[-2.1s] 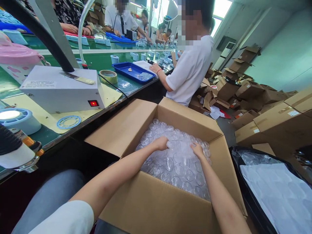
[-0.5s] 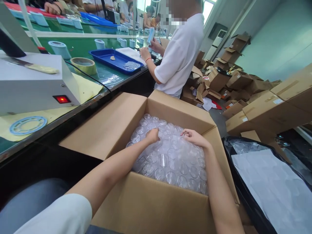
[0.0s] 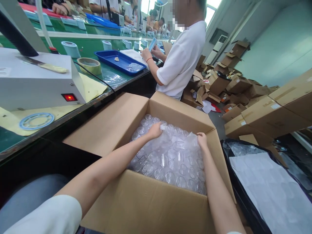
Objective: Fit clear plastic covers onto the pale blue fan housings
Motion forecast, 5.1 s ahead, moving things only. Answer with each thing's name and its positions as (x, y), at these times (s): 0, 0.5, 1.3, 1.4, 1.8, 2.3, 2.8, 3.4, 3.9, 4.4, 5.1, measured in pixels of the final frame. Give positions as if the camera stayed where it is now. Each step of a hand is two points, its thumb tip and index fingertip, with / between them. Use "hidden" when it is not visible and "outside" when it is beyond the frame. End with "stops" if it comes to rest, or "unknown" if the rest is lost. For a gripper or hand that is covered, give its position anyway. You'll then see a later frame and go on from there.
bunch of thin translucent plastic bags: (181, 140) (178, 139) (167, 132) (166, 132) (167, 132) (170, 137) (183, 135) (176, 141) (167, 141) (170, 141) (175, 144)
left hand: (164, 131)/(163, 128) (168, 134)/(167, 134) (163, 119)/(163, 119) (163, 120)/(163, 120) (163, 117)/(165, 119) (166, 122)/(167, 124) (161, 121)/(160, 121) (160, 136)/(159, 133) (162, 136)/(161, 134) (164, 133)/(164, 131) (171, 132)/(171, 130)
right hand: (194, 130)/(195, 129) (190, 139)/(192, 139) (180, 130)/(181, 133) (179, 130)/(181, 133) (182, 126)/(180, 128) (178, 125)/(175, 126) (205, 123)/(205, 130) (184, 130)/(188, 135) (167, 128)/(168, 128) (179, 127)/(179, 130) (180, 133)/(179, 133)

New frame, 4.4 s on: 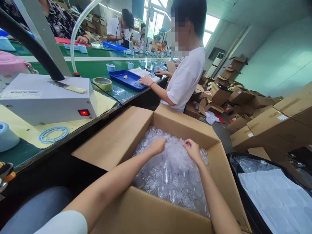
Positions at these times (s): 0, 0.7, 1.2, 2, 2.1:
bunch of thin translucent plastic bags: (175, 153) (181, 156) (178, 153) (184, 155) (184, 155)
left hand: (170, 144)/(169, 142) (176, 144)/(176, 142) (173, 136)/(173, 136) (175, 144)/(173, 144) (177, 144)/(175, 144)
right hand: (184, 139)/(184, 141) (185, 145)/(184, 144) (185, 141)/(186, 145) (195, 156)/(196, 155) (194, 159)/(195, 158)

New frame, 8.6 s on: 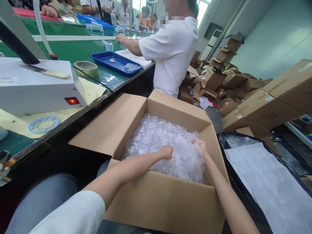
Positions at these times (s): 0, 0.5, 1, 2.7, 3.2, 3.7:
bunch of thin translucent plastic bags: (188, 155) (190, 151) (182, 156) (177, 149) (177, 147) (177, 145)
left hand: (174, 157)/(172, 154) (176, 137)/(175, 136) (181, 141)/(178, 142) (171, 125)/(173, 130) unknown

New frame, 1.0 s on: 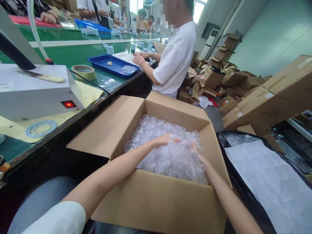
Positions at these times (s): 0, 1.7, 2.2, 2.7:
bunch of thin translucent plastic bags: (181, 156) (176, 150) (176, 147) (176, 146)
left hand: (179, 141)/(176, 142) (169, 126)/(171, 130) unknown

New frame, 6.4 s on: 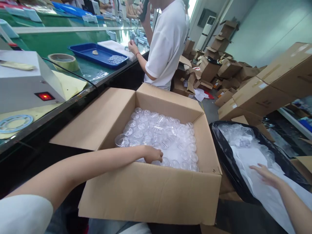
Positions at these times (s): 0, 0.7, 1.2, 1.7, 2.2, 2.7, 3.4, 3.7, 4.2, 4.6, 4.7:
bunch of thin translucent plastic bags: hidden (171, 152) (193, 136) (190, 136) (160, 139) (167, 145) (172, 160) (171, 160) (176, 147) stops
left hand: (160, 164)/(163, 160) (161, 157)/(160, 155) (162, 147)/(162, 145) (160, 132)/(159, 131) unknown
right hand: (250, 155)/(251, 155) (175, 150)/(176, 150) (198, 129)/(197, 129) (189, 130)/(189, 132) (159, 146)/(161, 133) (170, 135)/(170, 137) (169, 159)/(173, 160) (169, 158)/(172, 159) (181, 139)/(181, 142) (177, 143)/(179, 145) (177, 142)/(179, 144)

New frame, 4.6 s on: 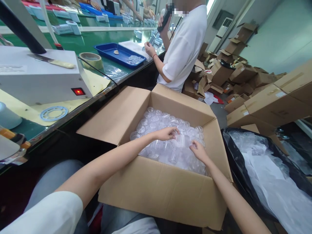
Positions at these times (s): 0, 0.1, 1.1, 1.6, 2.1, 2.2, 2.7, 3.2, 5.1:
bunch of thin translucent plastic bags: (186, 147) (186, 147) (185, 147) (192, 146) (201, 165) (201, 164) (202, 153) (194, 154) (171, 161)
left hand: (177, 139)/(179, 138) (176, 138)/(178, 137) (176, 135)/(176, 136) (170, 145)/(168, 145) unknown
right hand: (188, 144)/(189, 146) (188, 143)/(189, 145) (188, 140)/(187, 141) (195, 134)/(195, 137) (186, 161)/(189, 161) (186, 167)/(187, 167) (201, 146)/(200, 148) (201, 137)/(193, 144) (172, 147)/(170, 150)

